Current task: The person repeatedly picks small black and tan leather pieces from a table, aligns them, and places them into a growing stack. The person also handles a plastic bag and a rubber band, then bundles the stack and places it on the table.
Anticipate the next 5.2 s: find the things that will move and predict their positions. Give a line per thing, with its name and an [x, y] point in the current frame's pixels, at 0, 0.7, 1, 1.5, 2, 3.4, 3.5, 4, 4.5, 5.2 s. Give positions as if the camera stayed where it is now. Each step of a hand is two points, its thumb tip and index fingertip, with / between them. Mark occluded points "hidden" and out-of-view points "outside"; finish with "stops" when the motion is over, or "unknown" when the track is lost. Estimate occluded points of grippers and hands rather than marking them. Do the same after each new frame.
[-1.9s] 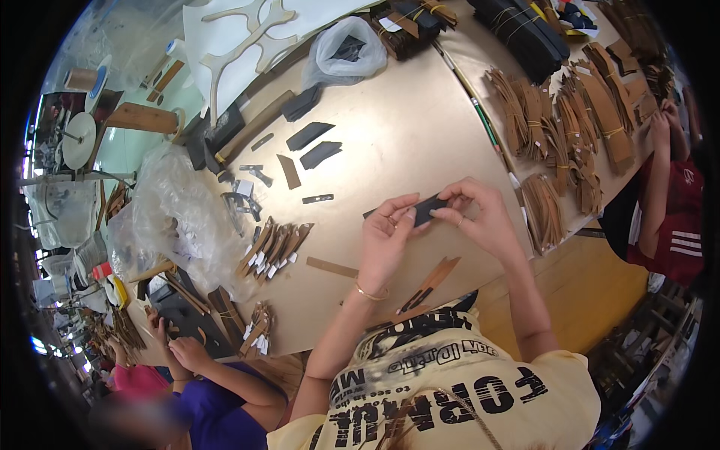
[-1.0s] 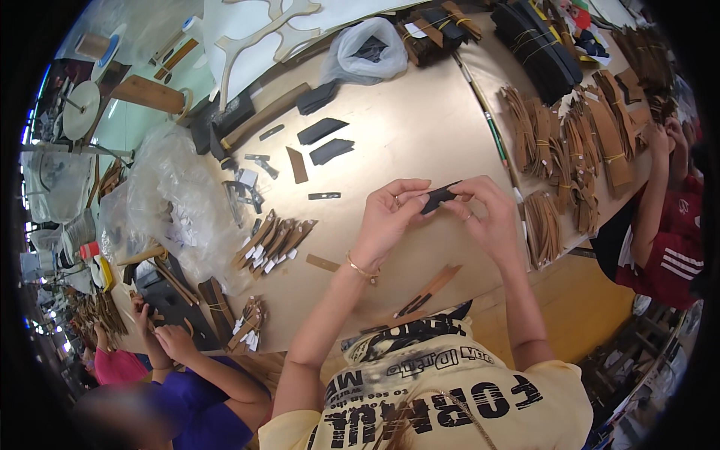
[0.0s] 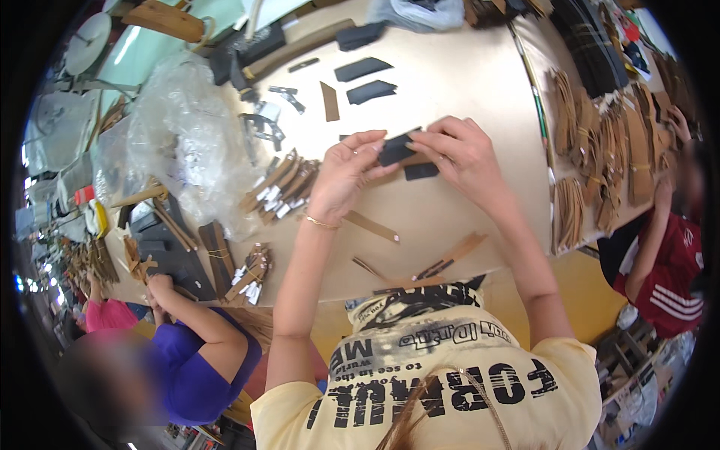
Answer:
small bunch of black leather pieces: [397, 148] [454, 157] [443, 138] [427, 121] [448, 133] [443, 100] [398, 94] [368, 32] [359, 36] [359, 37]
black angled leather piece: hidden hidden hidden [463, 128] hidden [473, 152] stops
left hand: [379, 144]/[386, 134] [437, 147]/[440, 136] [421, 133]/[422, 125] [411, 120]/[409, 109] [430, 135]/[428, 121] [419, 150]/[414, 144] [383, 155]/[379, 149] [341, 111]/[333, 99] [345, 61]/[336, 41] [340, 54]/[330, 46]
right hand: [419, 151]/[416, 137] [462, 173]/[469, 152] [461, 162]/[469, 152] [462, 125]/[468, 110] [449, 148]/[457, 120] [443, 98]/[441, 94] [402, 94]/[402, 91] [380, 61]/[383, 42] [372, 43]/[375, 29] [367, 42]/[368, 28]

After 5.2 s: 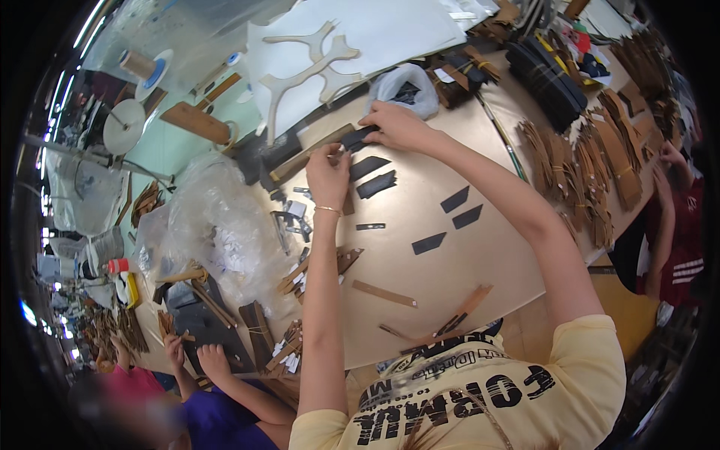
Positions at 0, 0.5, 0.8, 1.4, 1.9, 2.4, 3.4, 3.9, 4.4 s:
black angled leather piece: hidden hidden hidden hidden [375, 168] [478, 245] [483, 244] stops
black angled leather piece: hidden hidden hidden hidden hidden hidden [373, 167] [358, 155] [483, 270]
left hand: [346, 153]/[337, 147] [368, 192]/[361, 182] [362, 189]/[354, 177] [359, 181]/[350, 170] [342, 167]/[334, 157] [464, 244]/[460, 231] [365, 186]/[361, 173] [353, 172]/[348, 167] [475, 273]/[475, 274]
right hand: [366, 140]/[365, 127] [391, 187]/[390, 167] [381, 170]/[382, 151] [377, 170]/[376, 156] [389, 168]/[390, 163] [480, 249]/[481, 235] [490, 248]/[494, 238] [510, 235]/[515, 218] [496, 267]/[495, 259]

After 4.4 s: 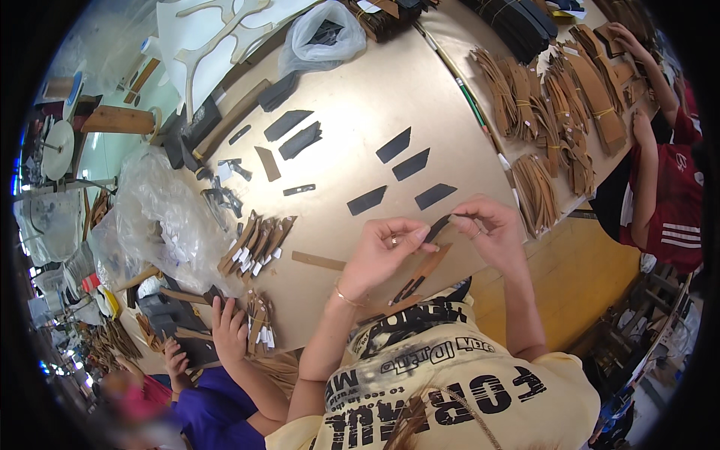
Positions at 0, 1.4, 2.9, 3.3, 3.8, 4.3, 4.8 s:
black angled leather piece: [438, 227] [446, 219] [443, 212] stops
tan leather strip: [326, 263] [326, 263] [443, 225] [443, 222] stops
left hand: [427, 233]/[429, 232] [427, 175]/[422, 173] [423, 239]/[419, 233] [422, 239]/[421, 234] [424, 236]/[420, 233] [423, 234]/[419, 233] [424, 237]/[423, 228]
right hand: [454, 223]/[451, 213] [456, 216]/[459, 206] [462, 222]/[470, 189] [465, 217]/[479, 188] [465, 214]/[485, 186] stops

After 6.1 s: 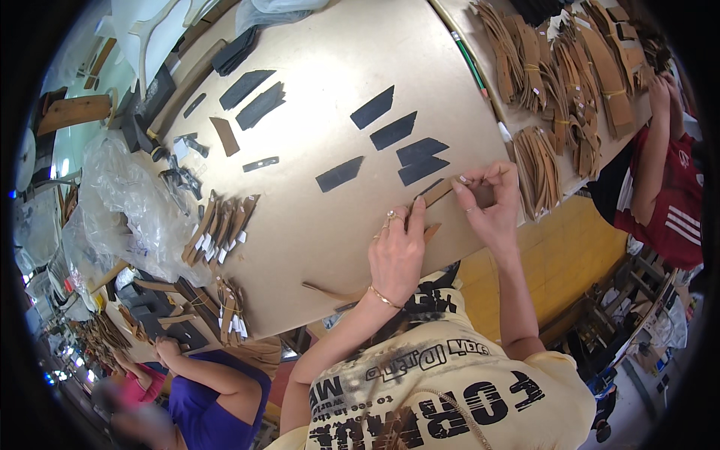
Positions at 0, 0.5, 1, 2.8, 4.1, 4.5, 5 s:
black angled leather piece: [430, 188] [430, 188] [430, 188] [343, 227] stops
tan leather strip: [436, 192] [435, 192] [434, 192] [353, 225] [359, 219] [355, 222] [355, 224]
small white label: hidden hidden hidden hidden [136, 237] [342, 225] [350, 225]
left hand: [415, 222]/[420, 198] [414, 222]/[419, 198] [409, 216]/[414, 200] [342, 238]/[337, 230] [141, 241]/[139, 237] [332, 223]/[331, 219] [337, 221]/[335, 216]
right hand: [456, 187]/[483, 176] [455, 189]/[466, 174] [472, 207]/[455, 173] [355, 214]/[361, 221] [360, 206]/[372, 214] [359, 206]/[368, 216] [357, 221]/[354, 214]

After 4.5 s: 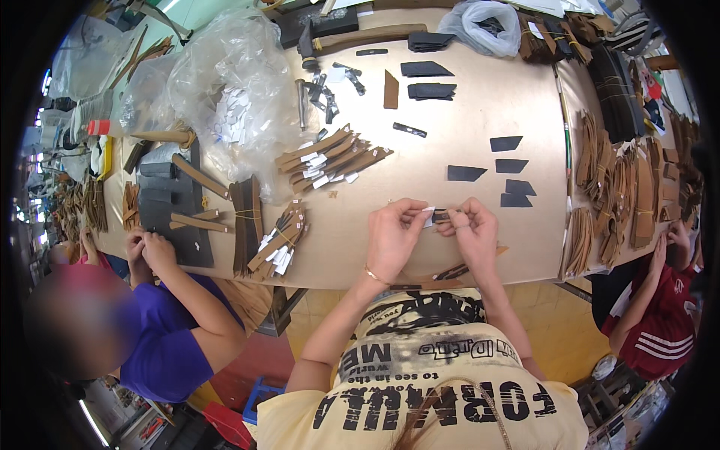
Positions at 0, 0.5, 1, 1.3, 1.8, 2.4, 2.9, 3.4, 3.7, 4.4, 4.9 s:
tan leather strip: [442, 219] [440, 221] [442, 213] [428, 213] [385, 208] stops
tan leather strip: [427, 286] [427, 286] [427, 286] [427, 286] [427, 286] [427, 286] [427, 286] [422, 282] [469, 268] [495, 217] [495, 150]
small white label: [429, 217] [432, 221] [431, 209] [429, 207] [377, 204] stops
small white label: hidden hidden hidden hidden hidden [227, 122] [427, 221] [372, 237] [443, 228] hidden hidden
left hand: [427, 210]/[425, 207] [427, 212]/[427, 207] [413, 212]/[421, 200] [408, 224]/[415, 207] [261, 172]/[261, 166] [237, 127]/[236, 120] [430, 221]/[433, 216] [377, 240]/[377, 238] [447, 255]/[444, 240] [488, 226]/[479, 220] [471, 148]/[461, 151]
right hand: [452, 208]/[455, 219] [445, 219]/[443, 213] [428, 243]/[429, 214] [435, 241]/[430, 211] [507, 212]/[505, 186] [531, 221]/[536, 207] [488, 253]/[498, 236] [433, 284]/[428, 274] [470, 280]/[472, 267] [513, 220]/[527, 180] [509, 154]/[525, 129]

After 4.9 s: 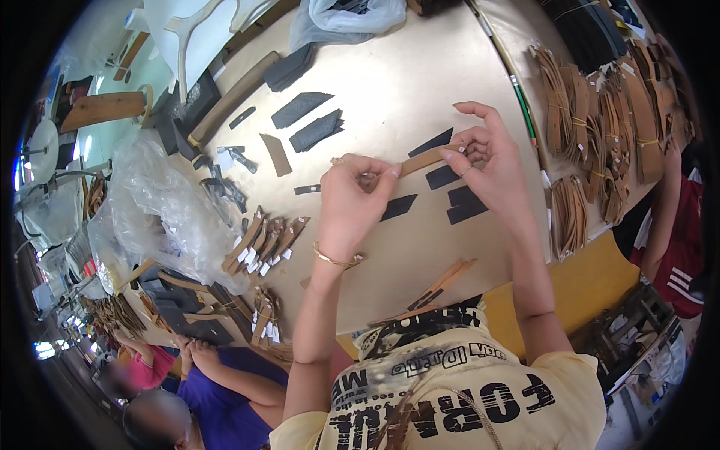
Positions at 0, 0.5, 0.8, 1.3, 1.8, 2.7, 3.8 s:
left hand: [394, 166]/[387, 170] [406, 167]/[390, 176] [406, 166]/[390, 173] [403, 166]/[390, 174] [402, 167]/[392, 174] [410, 157]/[407, 165] [409, 157]/[399, 139]
right hand: [445, 153]/[456, 109] [451, 145]/[465, 103] [451, 144]/[465, 104] [450, 142]/[467, 103] [450, 139]/[470, 106] [425, 174]/[424, 152] [433, 147]/[432, 145]

